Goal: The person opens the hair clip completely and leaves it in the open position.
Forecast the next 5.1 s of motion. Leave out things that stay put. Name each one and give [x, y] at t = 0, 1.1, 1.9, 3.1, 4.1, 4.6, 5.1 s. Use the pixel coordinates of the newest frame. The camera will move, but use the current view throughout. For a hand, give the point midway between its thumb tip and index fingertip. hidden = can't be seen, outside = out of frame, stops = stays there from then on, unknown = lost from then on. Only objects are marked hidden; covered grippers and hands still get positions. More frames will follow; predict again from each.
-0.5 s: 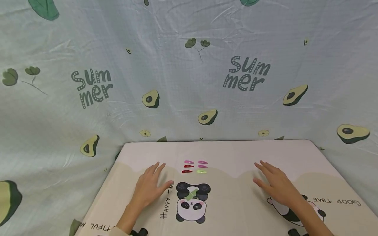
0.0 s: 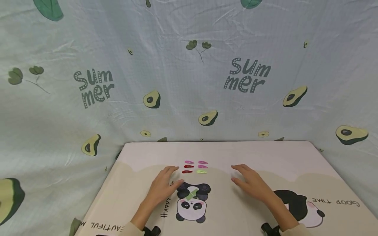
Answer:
light green hair clip: [201, 172] [202, 173] [202, 172] [204, 171] [219, 166] stops
left hand: [179, 174] [194, 171] [196, 172] [197, 170] [211, 165] stops
right hand: [229, 172] [204, 173] [203, 172] [207, 171] [220, 167] [220, 166] [220, 164]

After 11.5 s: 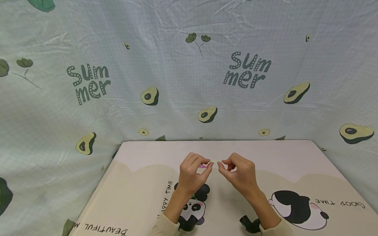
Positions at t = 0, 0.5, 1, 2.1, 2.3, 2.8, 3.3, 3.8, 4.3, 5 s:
light green hair clip: [215, 162] [217, 160] [217, 160] [217, 161] [216, 161] [216, 160] [216, 160] [216, 160] [221, 156] [230, 154]
left hand: [208, 163] [210, 161] [210, 161] [209, 163] [209, 163] [209, 162] [208, 161] [208, 161] [212, 159] [223, 155]
right hand: [220, 165] [221, 164] [221, 163] [221, 165] [221, 166] [221, 165] [219, 164] [219, 163] [225, 160] [232, 157]

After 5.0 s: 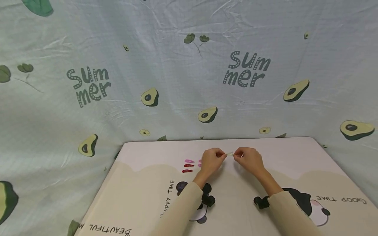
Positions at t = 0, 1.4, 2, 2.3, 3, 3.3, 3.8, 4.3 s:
left hand: [223, 155] [224, 158] [216, 152] [204, 152] [197, 164] stops
right hand: [233, 156] [234, 160] [228, 154] [220, 154] [205, 165] stops

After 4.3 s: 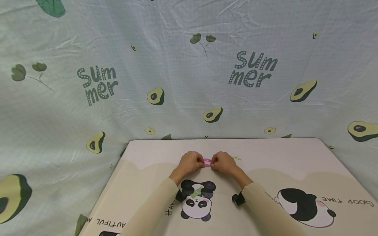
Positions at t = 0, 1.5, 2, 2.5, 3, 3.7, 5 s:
pink hair clip: [207, 165] [220, 163] stops
left hand: [202, 164] [213, 163] stops
right hand: [209, 165] [224, 165] [227, 165] [227, 163] [226, 165] stops

